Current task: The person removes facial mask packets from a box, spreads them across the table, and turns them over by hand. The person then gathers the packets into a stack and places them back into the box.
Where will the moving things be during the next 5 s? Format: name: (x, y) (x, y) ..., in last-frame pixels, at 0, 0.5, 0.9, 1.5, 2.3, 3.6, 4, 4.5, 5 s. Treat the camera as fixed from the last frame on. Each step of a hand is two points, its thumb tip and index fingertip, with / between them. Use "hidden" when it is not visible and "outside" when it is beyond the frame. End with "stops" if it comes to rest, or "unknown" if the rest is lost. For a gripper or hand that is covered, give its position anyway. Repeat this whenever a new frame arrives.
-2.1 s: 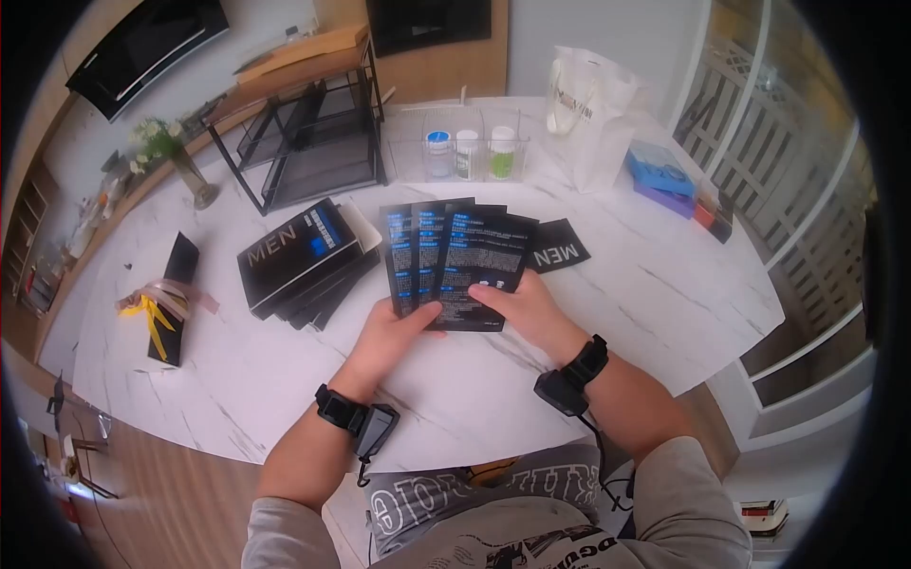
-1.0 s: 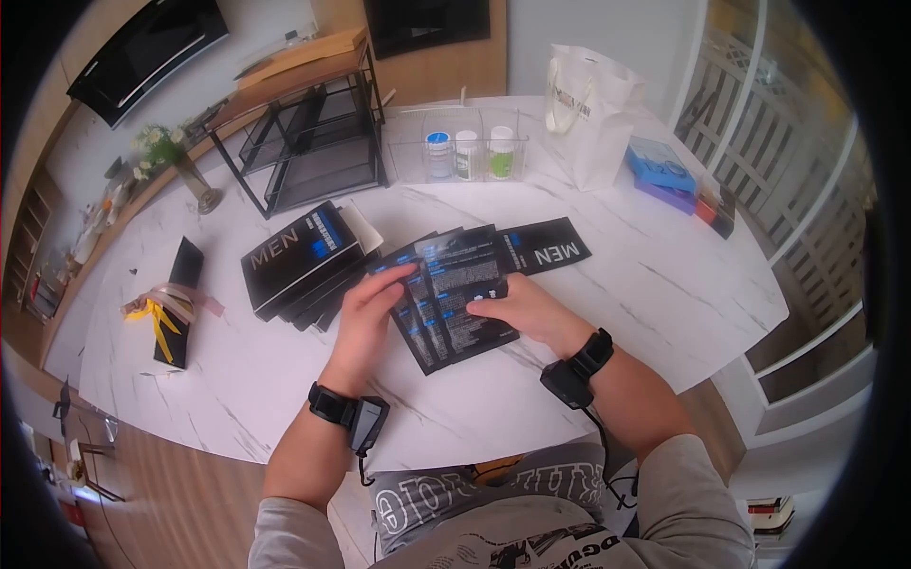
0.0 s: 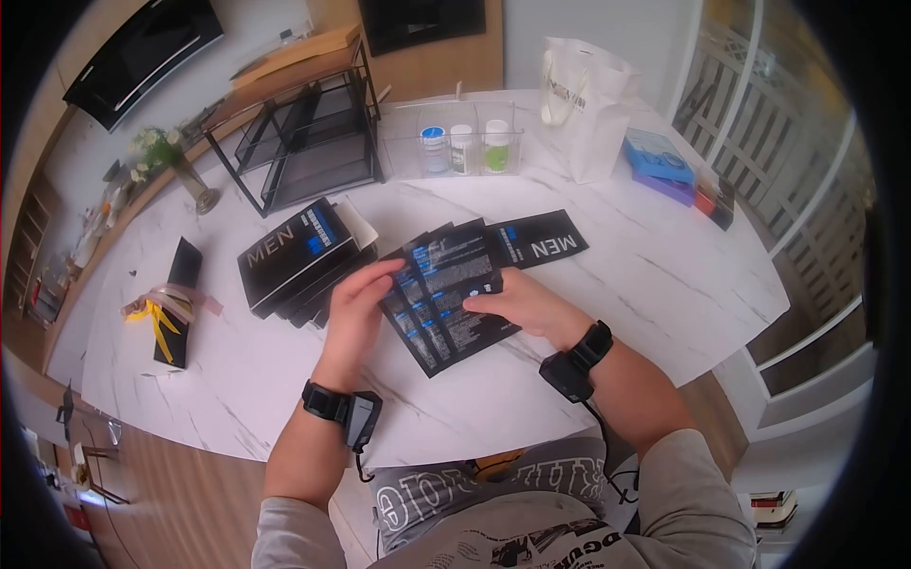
bunch of black mask packets: (446, 293) (443, 260) (421, 242) (450, 235) (446, 244) (442, 236) (448, 242) (444, 267) (448, 276)
left hand: (386, 279)/(401, 263) (424, 298)/(438, 287) (433, 302)/(437, 275) (433, 326)/(460, 299) (429, 301)/(437, 294) (425, 298)/(424, 298) (427, 301)/(433, 293) (427, 304)/(420, 262) (429, 308)/(429, 276)
right hand: (466, 300)/(457, 291) (470, 277)/(467, 256) (440, 319)/(449, 261) (468, 280)/(464, 264) (483, 274)/(473, 255) (487, 263)/(482, 250) (482, 267)/(476, 248) (458, 287)/(457, 257) (459, 284)/(456, 259)

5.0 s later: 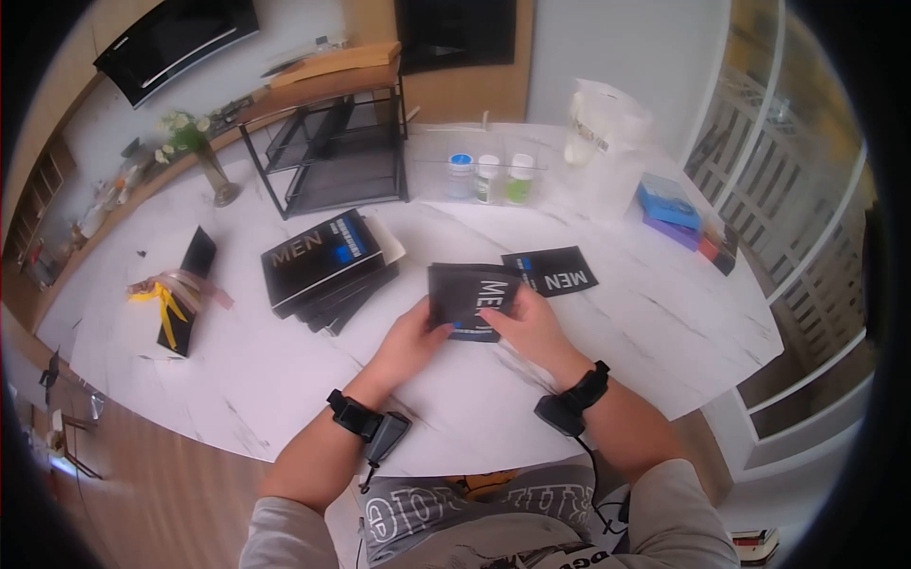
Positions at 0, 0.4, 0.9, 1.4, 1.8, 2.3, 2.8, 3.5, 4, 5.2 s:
bunch of black mask packets: (473, 300) (476, 300) (492, 276) (537, 246) (545, 233) (539, 246) (534, 254) hidden hidden hidden
single black mask packet: (549, 272) (549, 272) (549, 272) (549, 272) (549, 272) (549, 272) (549, 272) (549, 272) (531, 274) (457, 272)
open black MEN mask box: (322, 260) (322, 260) (329, 257) (415, 254) (424, 268) (447, 274) (456, 277) (459, 283) (343, 253) (336, 260)
left hand: (450, 329)/(453, 299) (446, 323)/(451, 306) (318, 285)/(301, 214) (384, 322)/(398, 218) (399, 323)/(414, 235) (429, 332)/(444, 248) (443, 334)/(453, 252) (443, 337)/(460, 258) (333, 295)/(331, 228) (437, 305)/(446, 290)
right hand: (483, 309)/(482, 285) (496, 306)/(490, 306) (516, 283)/(510, 292) (560, 258)/(552, 261) (569, 246)/(557, 254) (555, 256)/(543, 259) (539, 268)/(530, 270) (519, 282)/(510, 281) (548, 266)/(559, 249) (487, 310)/(475, 297)

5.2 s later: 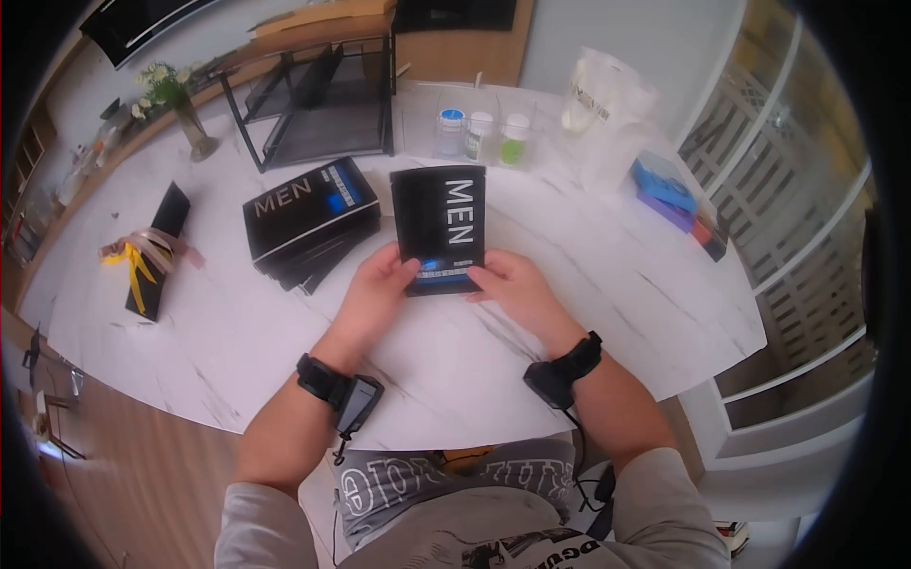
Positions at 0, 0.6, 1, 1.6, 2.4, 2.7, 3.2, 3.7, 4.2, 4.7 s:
single black mask packet: (440, 230) (450, 218) (454, 221) (447, 226) (461, 214) stops
left hand: (419, 262)/(429, 246) (416, 270)/(425, 246) (410, 274)/(432, 242) (427, 288)/(445, 258) (428, 292)/(437, 240) (429, 292)/(429, 229) (427, 289)/(419, 225) stops
right hand: (473, 271)/(461, 256) (477, 262)/(470, 259) (481, 260)/(473, 252) (474, 267)/(469, 261) (484, 255)/(479, 248) (489, 254)/(482, 247) stops

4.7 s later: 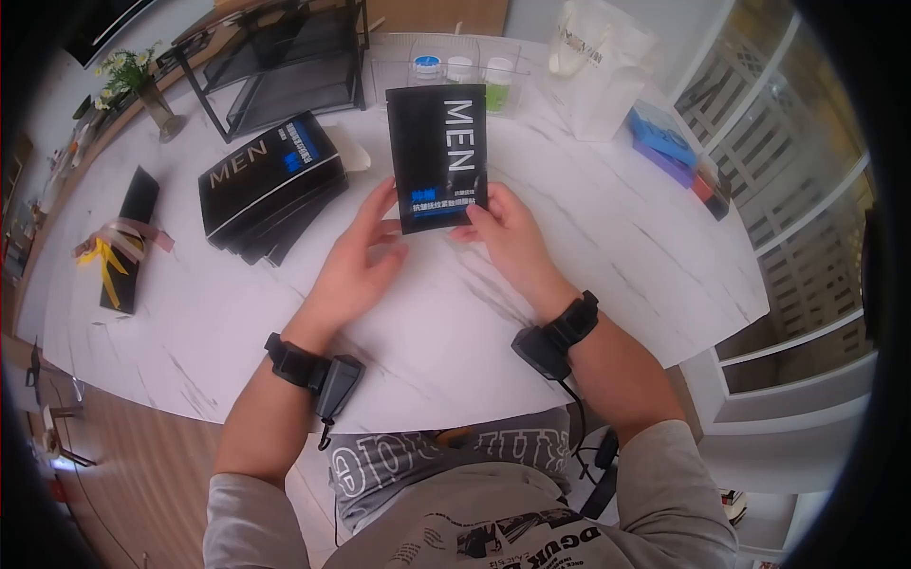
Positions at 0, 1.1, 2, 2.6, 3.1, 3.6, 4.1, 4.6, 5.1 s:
single black mask packet: (438, 158) (380, 171) (426, 181) (430, 179) (436, 171) (437, 167) (445, 161) (453, 154) (408, 161)
left hand: (398, 250)/(389, 179) (421, 279)/(436, 210) (387, 234)/(398, 198) (401, 241)/(384, 179) (403, 246)/(393, 179) (405, 251)/(402, 190) (399, 248)/(395, 186) (399, 245)/(409, 202) (425, 268)/(435, 209)
right hand: (471, 205)/(465, 196) (436, 249)/(424, 206) (453, 221)/(452, 214) (452, 222)/(451, 216) (458, 214)/(458, 208) (463, 208)/(462, 204) (469, 203)/(464, 199) (477, 195)/(472, 187) (435, 260)/(427, 216)

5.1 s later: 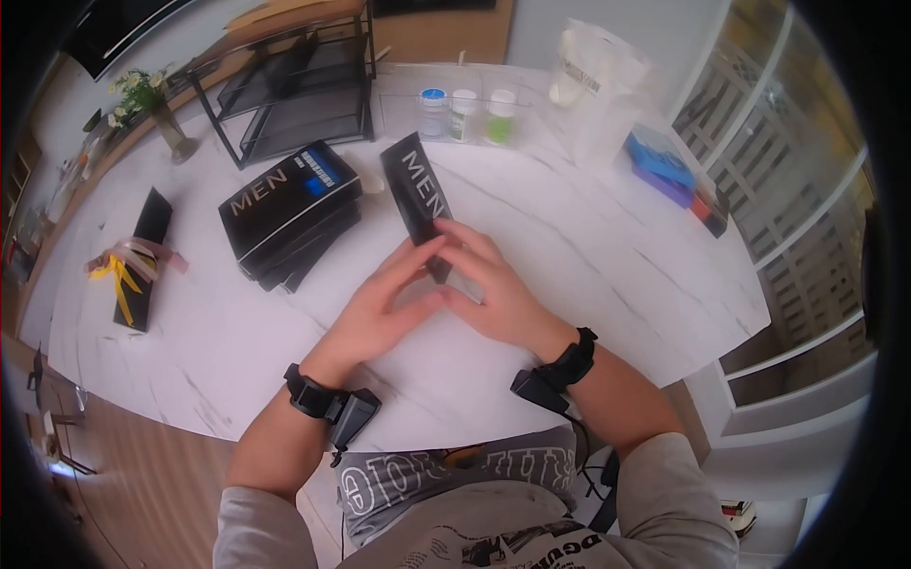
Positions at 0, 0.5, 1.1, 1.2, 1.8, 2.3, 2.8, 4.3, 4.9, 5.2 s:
single black mask packet: (419, 199) (430, 216) (437, 211) (438, 220) (450, 266) (433, 230) (432, 243) (398, 246) (455, 243) (420, 234)
left hand: (435, 300)/(444, 245) (390, 257)/(414, 238) (377, 244)/(408, 233) (380, 250)/(406, 243) (387, 272)/(420, 261) (376, 248)/(399, 241) (361, 232)/(395, 241) (393, 253)/(388, 228) (439, 313)/(430, 238) (400, 258)/(409, 243)
right hand: (444, 292)/(436, 250) (464, 251)/(459, 247) (465, 247)/(464, 237) (473, 247)/(473, 239) (478, 245)/(474, 231) (474, 247)/(469, 212) (503, 214)/(454, 237) (457, 270)/(452, 232) (457, 265)/(443, 252) (460, 257)/(456, 243)

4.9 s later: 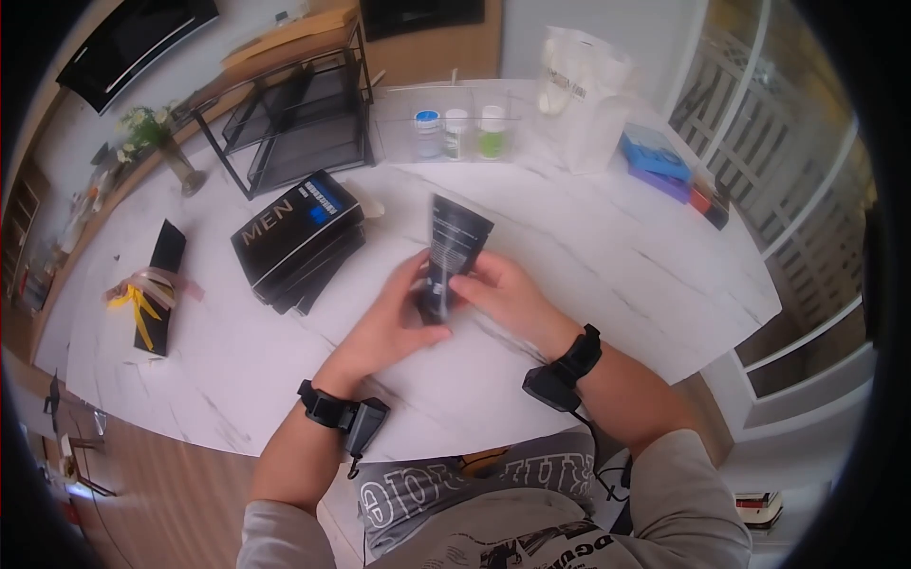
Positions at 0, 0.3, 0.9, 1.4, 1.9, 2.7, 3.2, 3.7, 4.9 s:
single black mask packet: (451, 259) (420, 252) (462, 233) (487, 208) (507, 201) (487, 213) hidden hidden hidden
open black MEN mask box: (296, 233) (296, 233) (296, 233) (316, 207) (412, 237) (434, 247) (436, 253) (414, 211) (440, 185)
left hand: (441, 325)/(428, 256) (402, 276)/(410, 262) (336, 247)/(328, 232) (303, 270)/(286, 175) (392, 305)/(395, 207) (422, 309)/(403, 228) (427, 315)/(407, 238) (384, 270)/(420, 169) (383, 217)/(451, 141)
right hand: (454, 279)/(441, 268) (458, 271)/(454, 259) (490, 238)/(481, 239) (518, 221)/(509, 216) (524, 215)/(515, 208) (508, 229)/(503, 220) (490, 239)/(482, 224) (540, 204)/(530, 203) (542, 216)/(538, 210)

